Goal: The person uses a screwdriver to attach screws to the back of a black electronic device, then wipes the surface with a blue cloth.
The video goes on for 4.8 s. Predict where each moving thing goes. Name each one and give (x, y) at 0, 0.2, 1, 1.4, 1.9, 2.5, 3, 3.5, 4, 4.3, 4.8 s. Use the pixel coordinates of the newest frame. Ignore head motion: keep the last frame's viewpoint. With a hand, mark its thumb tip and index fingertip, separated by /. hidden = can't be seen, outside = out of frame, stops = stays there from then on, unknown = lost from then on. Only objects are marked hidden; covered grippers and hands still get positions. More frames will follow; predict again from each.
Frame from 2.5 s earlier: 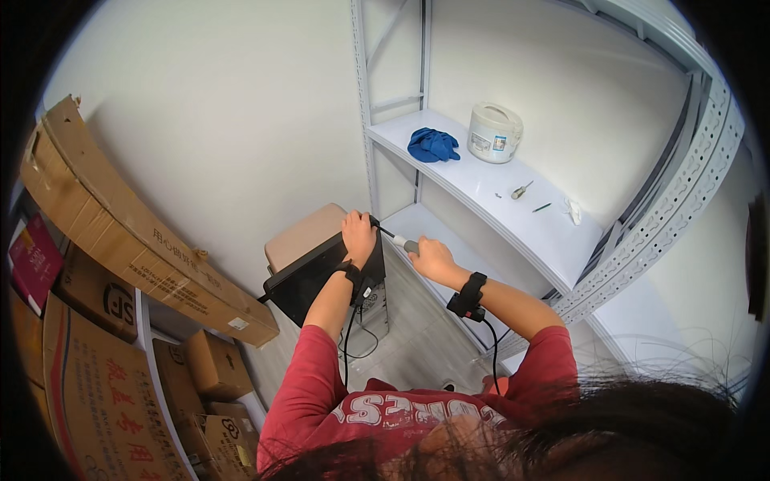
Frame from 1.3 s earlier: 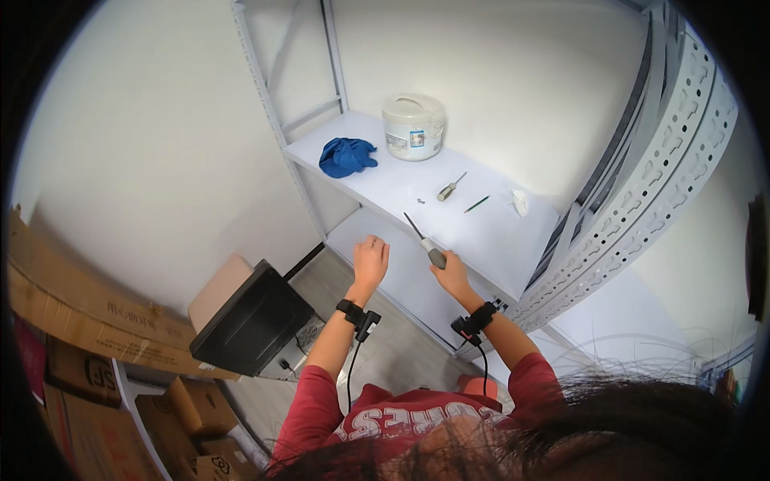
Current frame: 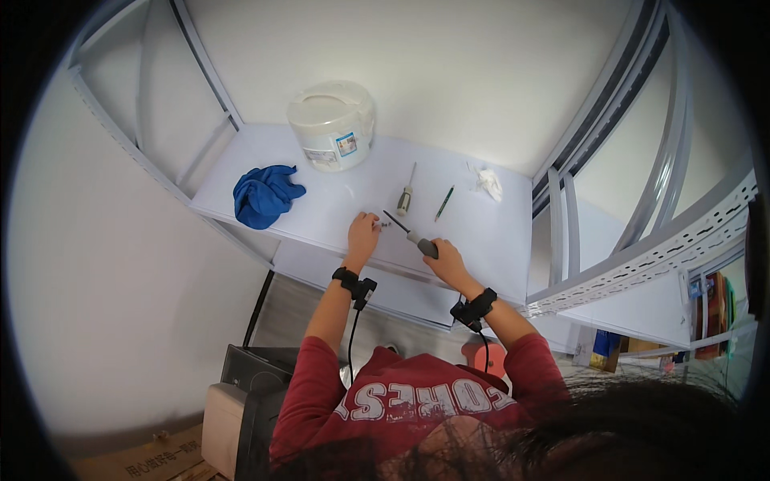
large screwdriver with grey and white handle: (415, 238) (417, 239) (418, 240) (430, 251) (449, 287) (404, 362) (385, 463) outside outside stops
small metal screw: hidden (382, 223) (377, 211) (381, 218) hidden hidden hidden outside stops
left hand: (377, 226)/(376, 221) (381, 226)/(379, 222) (370, 207)/(374, 207) (375, 214)/(380, 216) (386, 254)/(392, 255) (332, 347)/(335, 344) (324, 461)/(325, 458) outside stops
right hand: (424, 258)/(431, 247) (426, 259)/(432, 248) (430, 262)/(434, 246) (445, 273)/(447, 256) (465, 305)/(466, 289) (428, 370)/(424, 356) (412, 463)/(403, 450) outside outside outside outside

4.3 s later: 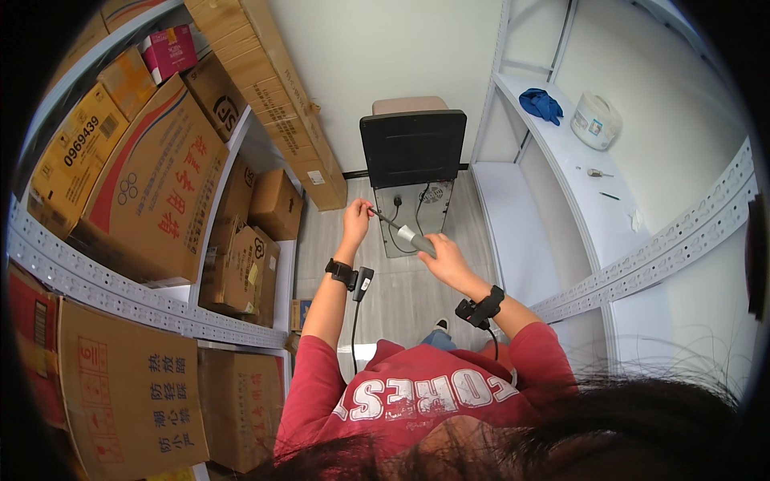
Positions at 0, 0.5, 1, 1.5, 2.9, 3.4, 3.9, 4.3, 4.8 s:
large screwdriver with grey and white handle: (408, 233) (401, 232) (411, 204) (406, 189) (401, 206) (397, 206) (390, 203) (380, 201) (378, 198)
small metal screw: (369, 208) (368, 211) (379, 181) (378, 165) (378, 192) (376, 192) (373, 190) hidden hidden
left hand: (364, 204)/(370, 207) (363, 206)/(368, 209) (375, 195)/(373, 189) (369, 194)/(362, 179) (375, 180)/(372, 164) stops
right hand: (419, 254)/(425, 239) (412, 251)/(417, 235) (421, 224)/(426, 209) (415, 205)/(419, 192) (409, 218)/(411, 209) (404, 218)/(406, 210) (397, 215)/(398, 208) (390, 214)/(383, 209) (387, 208)/(379, 201)

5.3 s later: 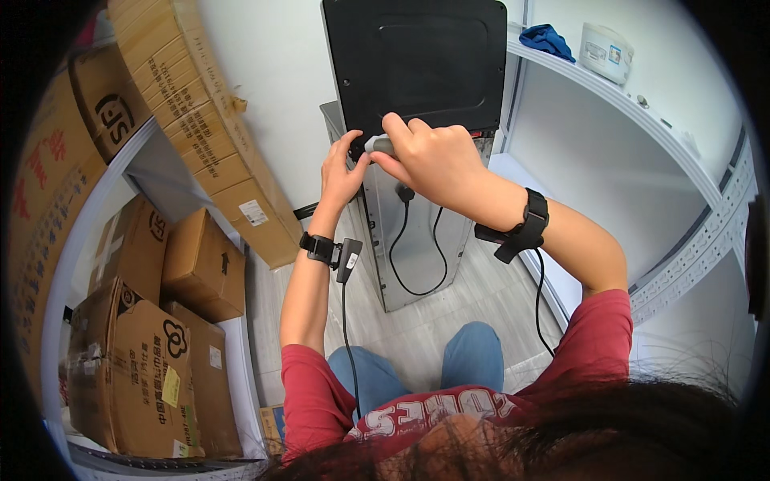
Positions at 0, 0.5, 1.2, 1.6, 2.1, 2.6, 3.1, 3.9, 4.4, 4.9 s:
large screwdriver with grey and white handle: (375, 146) (371, 155) (378, 144) (389, 138) (384, 141) (375, 156) (380, 149) (380, 143) (374, 142) (365, 131)
left hand: (364, 155)/(358, 130) (361, 157)/(365, 143) (358, 154)/(359, 140) (348, 163)/(349, 137) (369, 147)/(335, 122) (366, 153)/(333, 120) (368, 150)/(336, 119) stops
right hand: (378, 159)/(396, 133) (398, 175)/(375, 173) (397, 155)/(406, 136) (387, 138)/(430, 130) (372, 145)/(412, 143) (409, 175)/(396, 169) (408, 165)/(404, 146) (423, 148)/(400, 147) (393, 153)/(402, 132) (365, 148)/(387, 127)

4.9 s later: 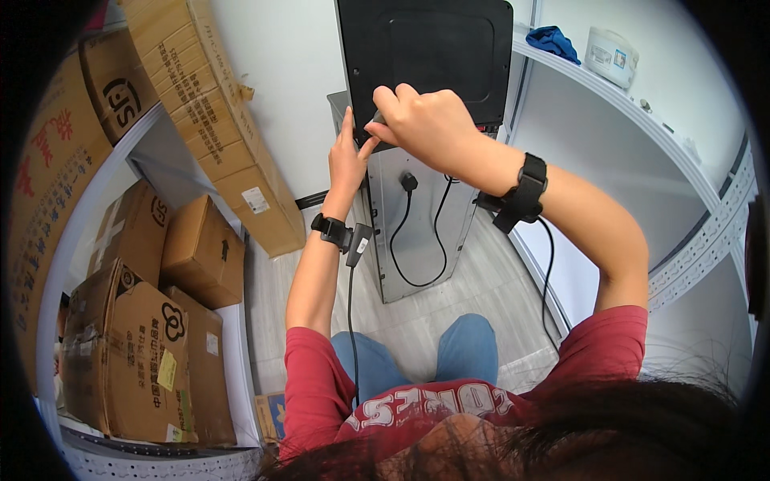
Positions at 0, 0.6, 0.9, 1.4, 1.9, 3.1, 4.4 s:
large screwdriver with grey and white handle: (377, 118) (368, 134) (374, 126) (399, 129) (389, 128) (413, 118) (667, 126)
left hand: (373, 136)/(349, 107) (369, 142)/(347, 108) (373, 140)/(347, 107) (367, 140)/(346, 106) (364, 141)/(344, 108) (363, 144)/(343, 120) (629, 80)/(627, 71)
right hand: (376, 134)/(398, 114) (400, 136)/(382, 135) (407, 122)/(396, 112) (431, 136)/(432, 109) (399, 128)/(437, 118) (439, 134)/(458, 122) (671, 143)/(677, 143)

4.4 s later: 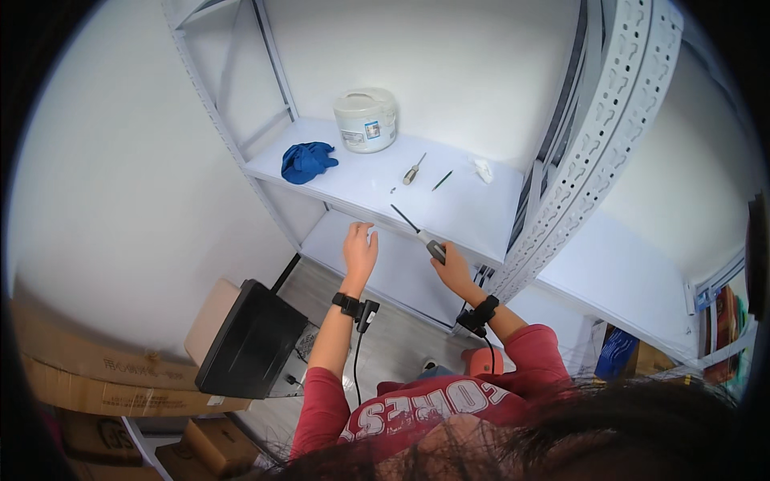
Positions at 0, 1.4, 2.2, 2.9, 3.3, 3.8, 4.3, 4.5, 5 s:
large screwdriver with grey and white handle: (426, 238) (430, 193) (411, 232) (354, 290) (326, 358) (311, 382) (297, 356) (294, 353) (288, 356)
small metal screw: (392, 191) (396, 168) (364, 216) (301, 290) (279, 369) (267, 387) (255, 370) (255, 366) (263, 365)
left hand: (373, 234)/(369, 223) (392, 169)/(395, 170) (354, 215)/(358, 215) (295, 287)/(298, 286) (273, 358)/(278, 357) (263, 375)/(268, 374) (252, 360)/(255, 361) (253, 358)/(256, 360) (263, 361)/(266, 361)
right hand: (431, 262)/(439, 249) (440, 212)/(448, 200) (427, 247)/(430, 232) (378, 300)/(375, 284) (353, 362)/(344, 347) (336, 385)/(323, 373) (324, 356)/(309, 344) (324, 351)/(307, 341) (312, 356)/(301, 342)

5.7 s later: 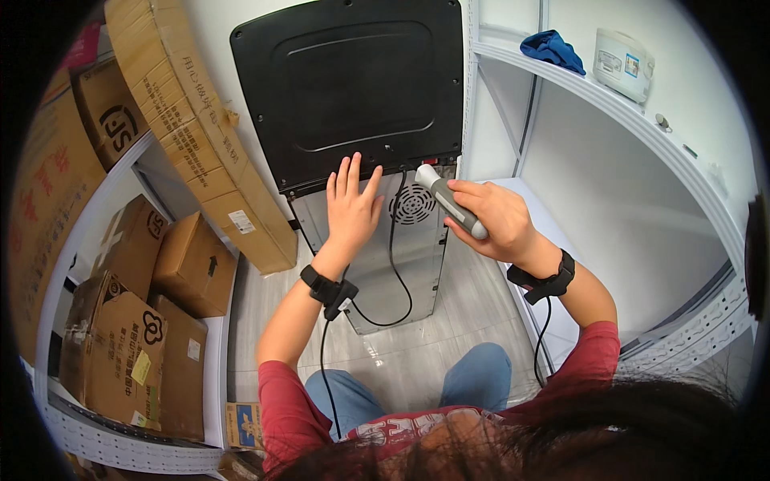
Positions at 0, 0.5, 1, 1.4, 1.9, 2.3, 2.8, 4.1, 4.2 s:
large screwdriver with grey and white handle: (430, 179) (412, 186) (401, 181) (398, 177) (376, 159) hidden hidden hidden hidden
small metal screw: (387, 148) (369, 160) (365, 158) hidden hidden hidden hidden hidden hidden
left hand: (376, 197)/(378, 167) (385, 191)/(382, 163) (383, 192)/(381, 164) (385, 190)/(383, 164) (372, 171)/(365, 146) (381, 171)/(374, 153) (379, 158)/(369, 141) (357, 155)/(352, 146) (357, 156)/(353, 147)
right hand: (450, 216)/(456, 195) (432, 220)/(436, 198) (425, 214)/(428, 195) (421, 210)/(421, 191) (373, 188)/(372, 167) (389, 175)/(374, 173) (379, 160)/(371, 142) (350, 153)/(345, 134) (352, 153)/(347, 133)

